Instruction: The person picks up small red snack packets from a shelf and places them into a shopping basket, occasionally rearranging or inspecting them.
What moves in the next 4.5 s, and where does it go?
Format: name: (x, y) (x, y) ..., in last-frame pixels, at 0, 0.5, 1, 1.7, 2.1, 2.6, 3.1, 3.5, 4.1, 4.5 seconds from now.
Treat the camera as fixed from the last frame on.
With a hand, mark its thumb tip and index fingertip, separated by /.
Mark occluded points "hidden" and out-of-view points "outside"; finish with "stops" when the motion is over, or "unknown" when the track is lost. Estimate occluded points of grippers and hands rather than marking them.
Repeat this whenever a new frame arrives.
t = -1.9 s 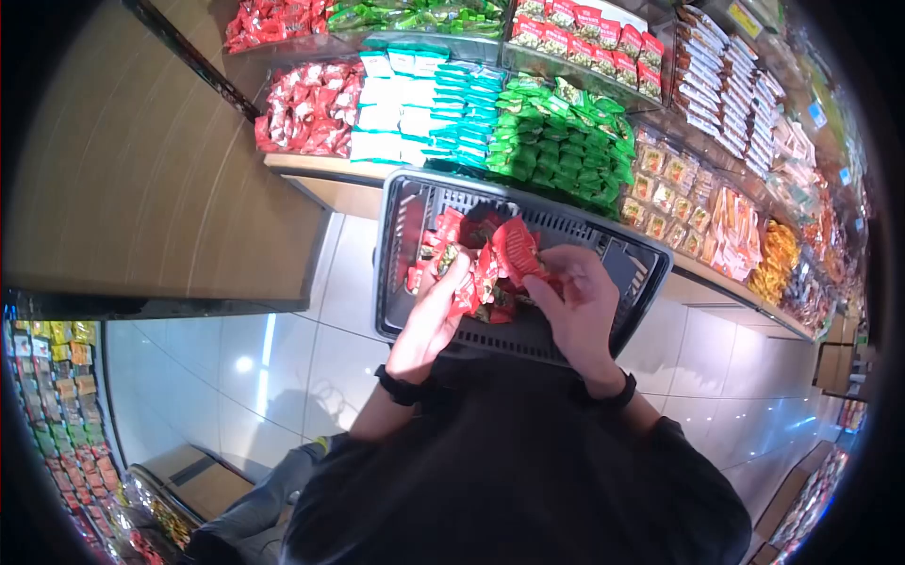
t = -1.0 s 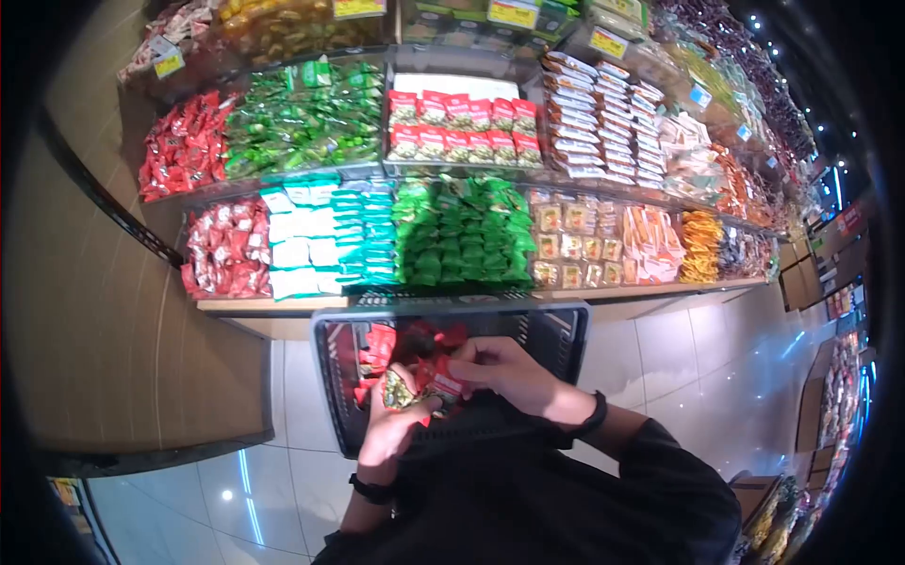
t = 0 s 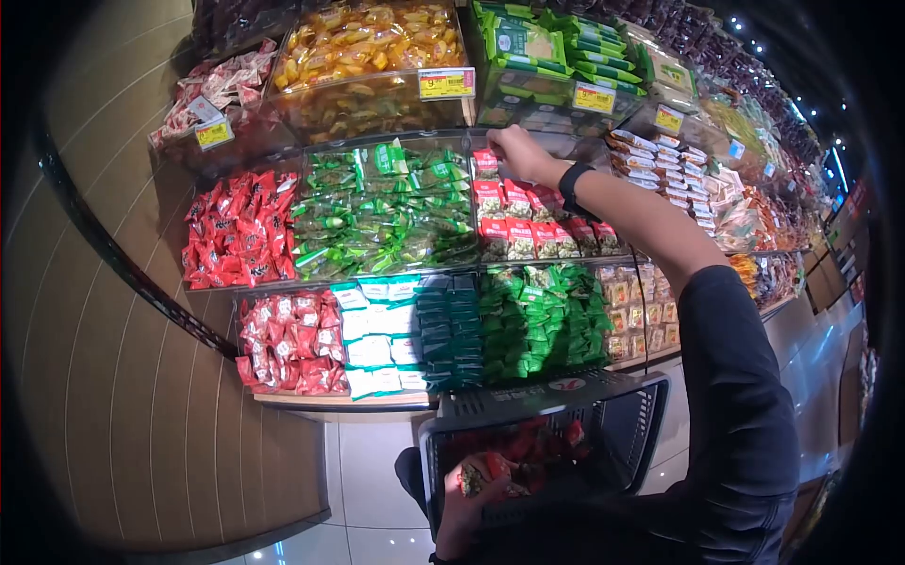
small red snack packet: hidden hidden (540, 419) (575, 444) (568, 430) (580, 434) (570, 436) (565, 430) (511, 161) (503, 169)
left hand: (508, 479)/(491, 477) (508, 462)/(495, 471) (559, 435)/(535, 434) (579, 459)/(549, 471) (569, 460)/(539, 471) (565, 455)/(545, 463) (572, 451)/(549, 455) (567, 450)/(539, 455) (523, 450)/(511, 452) (517, 449)/(519, 448)
right hand: (503, 154)/(499, 152) (503, 161)/(499, 156) (571, 431)/(571, 414) (613, 472)/(612, 454) (595, 433)/(602, 432) (589, 474)/(585, 445) (575, 432)/(579, 426) (575, 423)/(576, 423) (515, 147)/(511, 144) (502, 157)/(501, 158)

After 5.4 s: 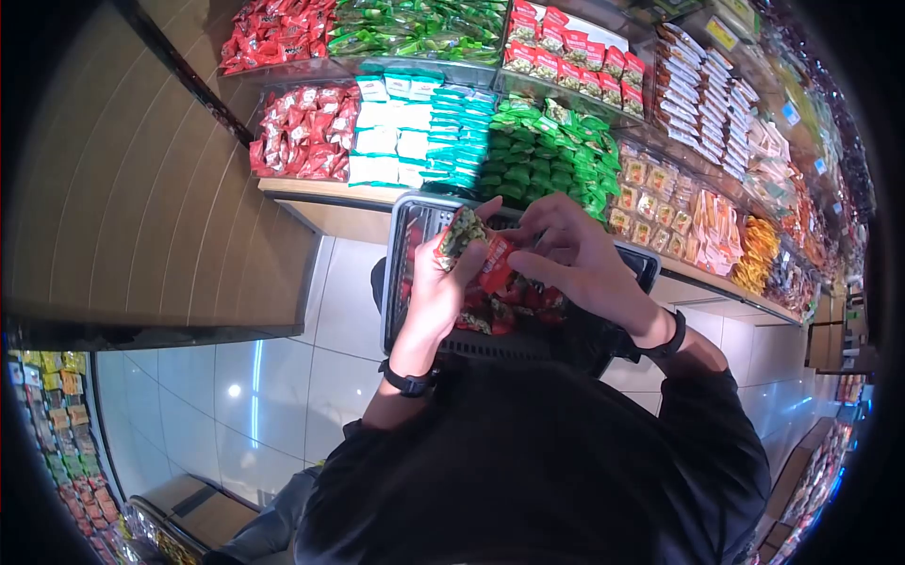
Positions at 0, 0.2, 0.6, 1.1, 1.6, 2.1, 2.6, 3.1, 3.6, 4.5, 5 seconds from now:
small red snack packet: (493, 261) (499, 264) (501, 267) (475, 298) (472, 320) (473, 331) (562, 184) outside outside (566, 11) (569, 9)
small red snack packet: (460, 237) (462, 247) (444, 283) (440, 318) (436, 333) (426, 332) (410, 342) (416, 336) (416, 330) (422, 320) (420, 319)
left hand: (479, 239)/(491, 206) (486, 244)/(498, 213) (464, 258)/(482, 248) (486, 309)/(468, 288) (473, 333)/(470, 310) (454, 329)/(453, 319) (434, 338)/(439, 334) (425, 333)/(427, 333) (429, 329)/(434, 332) (435, 318)/(439, 317) (433, 316)/(438, 314)
right hand: (517, 264)/(525, 229) (504, 273)/(514, 234) (519, 257)/(517, 252) (505, 291)/(511, 292) (511, 300)/(523, 302) (502, 311)/(514, 318) (604, 157)/(609, 170) outside outside (586, 1)/(582, 12) outside/(589, 7)

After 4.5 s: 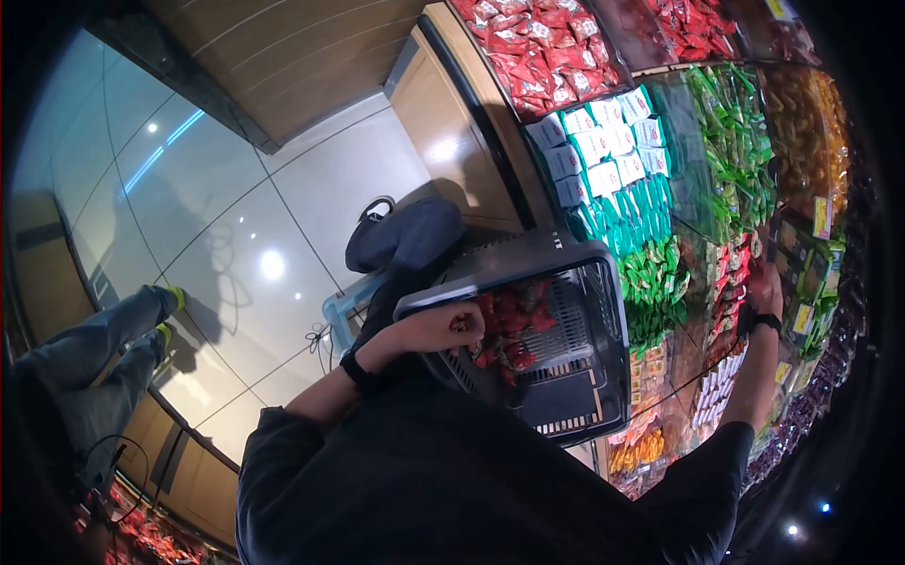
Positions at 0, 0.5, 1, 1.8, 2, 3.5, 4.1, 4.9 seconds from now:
small red snack packet: (462, 323) (462, 321) (463, 323) (460, 320) (460, 322) (645, 446) (624, 461) (689, 425)
left hand: (481, 338)/(479, 335) (482, 336)/(481, 332) (481, 338)/(483, 332) (478, 333)/(478, 329) (479, 335)/(479, 330) (682, 434)/(677, 417) (622, 472)/(632, 457) (624, 417)/(630, 403)
right hand: (766, 261)/(754, 256) (769, 262)/(758, 257) (767, 259)/(763, 254) (755, 263)/(754, 263) (749, 254)/(749, 257) (632, 459)/(626, 453) (629, 465)/(624, 464) (689, 435)/(685, 432)

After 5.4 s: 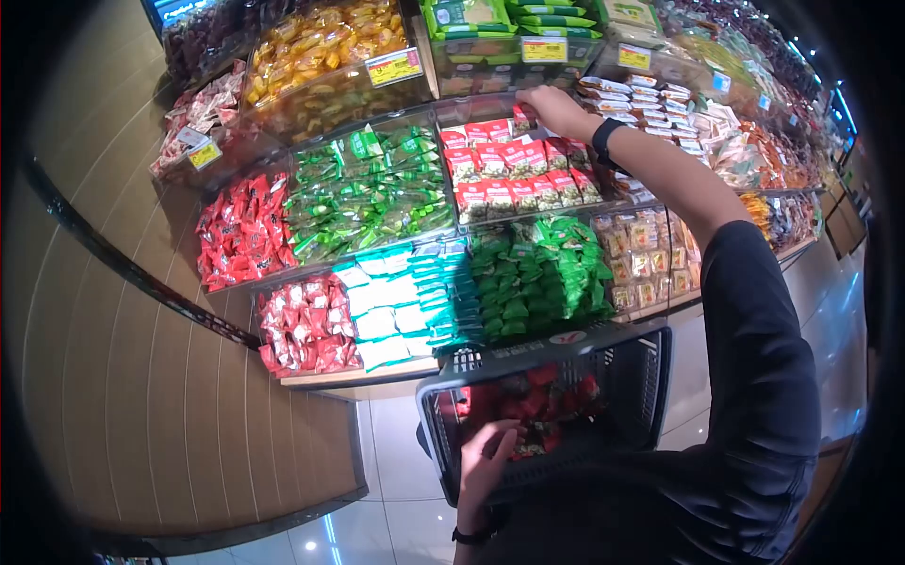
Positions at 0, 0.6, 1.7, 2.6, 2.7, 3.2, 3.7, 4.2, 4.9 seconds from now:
left hand: (512, 432)/(516, 422) (507, 426)/(511, 416) (526, 423)/(518, 378) (522, 422)/(520, 389) (523, 426)/(524, 396) (508, 421)/(510, 404) (565, 406)/(563, 386) (540, 409)/(544, 399) (560, 427)/(546, 419)
right hand: (533, 107)/(520, 100) (520, 125)/(518, 124) (537, 401)/(540, 360) (528, 425)/(525, 407) (528, 421)/(521, 408) (573, 400)/(568, 379) (572, 453)/(578, 403) (596, 428)/(605, 409) (586, 410)/(590, 408)

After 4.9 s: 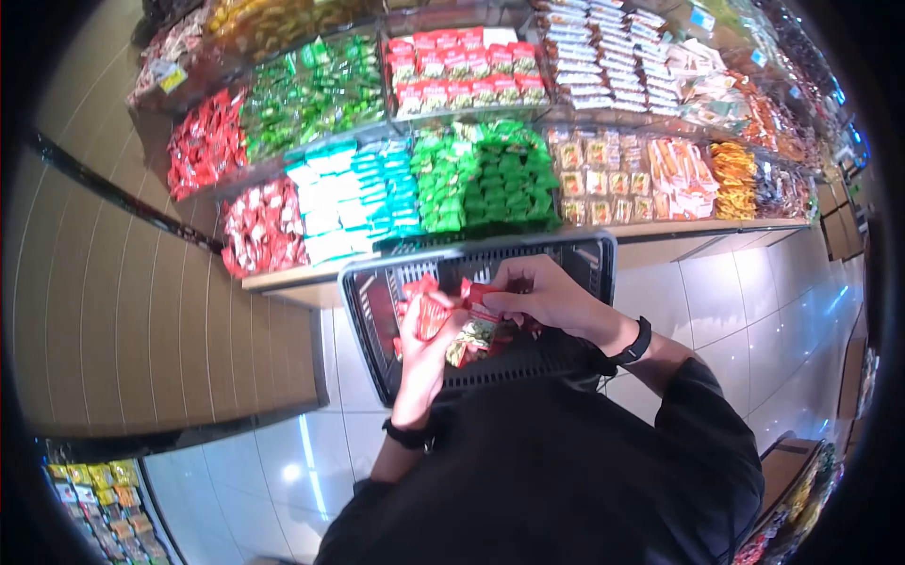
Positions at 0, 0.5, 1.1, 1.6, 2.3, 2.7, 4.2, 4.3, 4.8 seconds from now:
small red snack packet: (481, 298) (500, 11) (496, 37) stops
small red snack packet: hidden hidden hidden hidden (467, 307) (478, 299) (502, 12) (501, 12) (504, 31)
small red snack packet: (430, 314) (418, 314) (419, 304) (408, 297) (427, 311) (430, 315) (409, 295) stops
left hand: (463, 315)/(448, 304) (443, 310)/(443, 300) (441, 302)/(438, 298) (420, 290)/(435, 269) (446, 293)/(454, 292) (467, 309)/(465, 286) (435, 284)/(429, 280) stops
right hand: (488, 297)/(495, 298) (511, 1)/outside (501, 31)/(496, 27) (490, 23)/(488, 18) (494, 299)/(496, 294) (525, 313)/(512, 307) (514, 9)/(503, 0) (514, 17)/(503, 9) (518, 33)/(512, 30)

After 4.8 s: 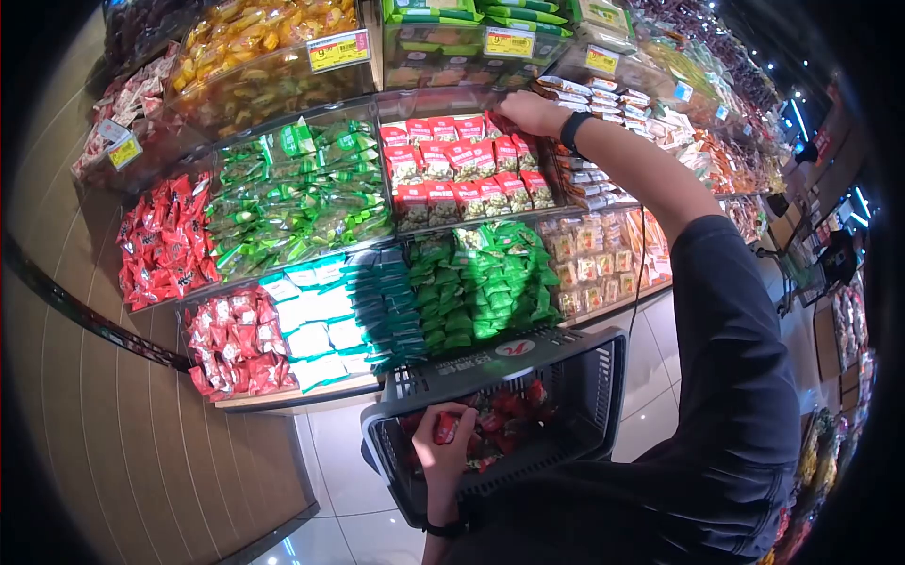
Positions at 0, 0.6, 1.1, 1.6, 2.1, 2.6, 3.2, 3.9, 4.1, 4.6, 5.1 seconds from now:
small red snack packet: (445, 427) (448, 430) (441, 431) (434, 454) (422, 504) (423, 517) (424, 516) hidden hidden hidden hidden
bunch of red snack packets: hidden hidden hidden hidden (451, 438) (445, 456) (451, 456) (495, 477) (501, 482) (505, 475) (497, 463)
left hand: (473, 412)/(465, 410) (473, 417)/(464, 413) (462, 419)/(458, 414) (401, 436)/(405, 431) (407, 490)/(408, 487) (406, 503)/(409, 499) (391, 513)/(412, 496) (476, 458)/(469, 430) (483, 465)/(477, 439) (509, 472)/(496, 447) (508, 465)/(479, 430)
right hand: (515, 121)/(508, 117) (486, 133)/(483, 120) (501, 120)/(491, 113) (557, 386)/(547, 369) (457, 459)/(440, 412) (467, 473)/(436, 435) (470, 460)/(444, 438) (504, 496)/(483, 454) (510, 508)/(492, 459) (514, 471)/(502, 438) (507, 452)/(507, 435)

